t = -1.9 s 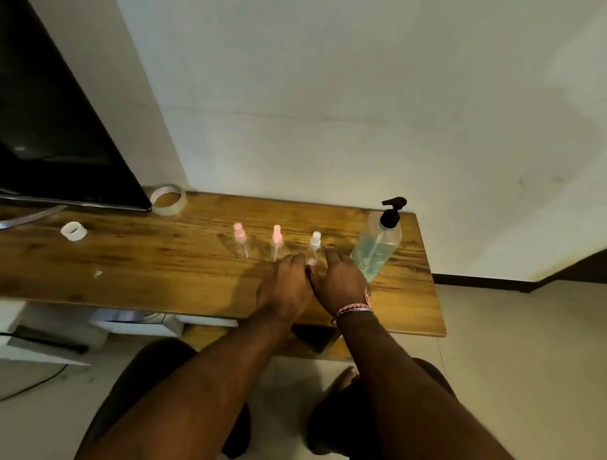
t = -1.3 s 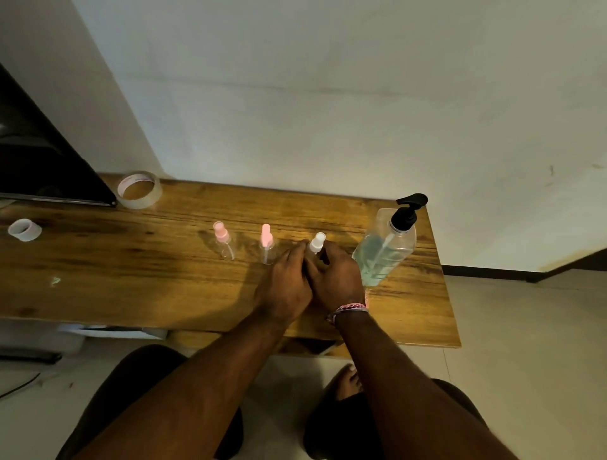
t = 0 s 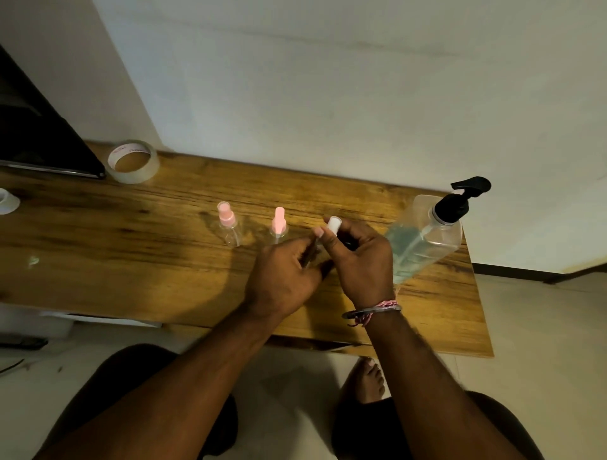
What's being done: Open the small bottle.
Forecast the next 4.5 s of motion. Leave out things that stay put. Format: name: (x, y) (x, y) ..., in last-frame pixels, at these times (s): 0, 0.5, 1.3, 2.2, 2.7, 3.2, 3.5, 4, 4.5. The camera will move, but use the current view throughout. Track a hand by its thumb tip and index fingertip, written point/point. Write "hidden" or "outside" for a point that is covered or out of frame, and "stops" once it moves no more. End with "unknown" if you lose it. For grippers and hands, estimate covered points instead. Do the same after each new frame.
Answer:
small clear plastic bottle: (316, 253) (311, 256) (313, 256) (310, 253) (313, 249) (304, 257) (288, 263) (267, 257) (263, 261)
white spray cap with dip tube: (333, 226) (331, 232) (332, 230) (328, 228) (337, 221) (373, 222) (387, 247) (336, 263) (292, 276)
left hand: (333, 257)/(325, 248) (328, 260)/(325, 257) (329, 261)/(325, 252) (327, 256)/(325, 237) (331, 257)/(327, 238) (329, 265)/(302, 235) (312, 272)/(290, 242) (288, 264)/(266, 238) (284, 265)/(258, 235)
right hand: (318, 230)/(324, 224) (320, 240)/(320, 228) (313, 238)/(329, 228) (323, 241)/(332, 215) (328, 236)/(339, 210) (354, 227)/(365, 214) (360, 237)/(368, 228) (318, 262)/(326, 257) (273, 265)/(292, 267)

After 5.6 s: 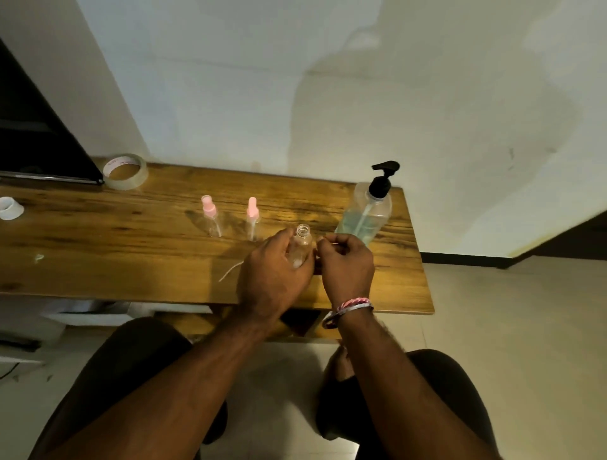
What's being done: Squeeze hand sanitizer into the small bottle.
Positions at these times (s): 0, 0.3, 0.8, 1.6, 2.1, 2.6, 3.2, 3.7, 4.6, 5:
small clear plastic bottle: (299, 248) (342, 215) (353, 193) (342, 186) (333, 188) (335, 185) (347, 184) (348, 182) (350, 180) (355, 180)
left hand: (315, 247)/(296, 226) (364, 218)/(342, 194) (371, 197)/(353, 172) (356, 196)/(348, 177) (345, 197)/(338, 181) (349, 193)/(338, 178) (355, 190)/(348, 176) (361, 188)/(351, 172) (363, 187)/(352, 171) (367, 187)/(357, 173)
right hand: (322, 241)/(325, 238) (377, 204)/(380, 201) (404, 146)/(395, 157) (372, 151)/(347, 184) (360, 157)/(338, 187) (364, 153)/(338, 184) (380, 155)/(350, 185) (376, 156)/(352, 182) (382, 157)/(357, 180) (386, 156)/(360, 179)

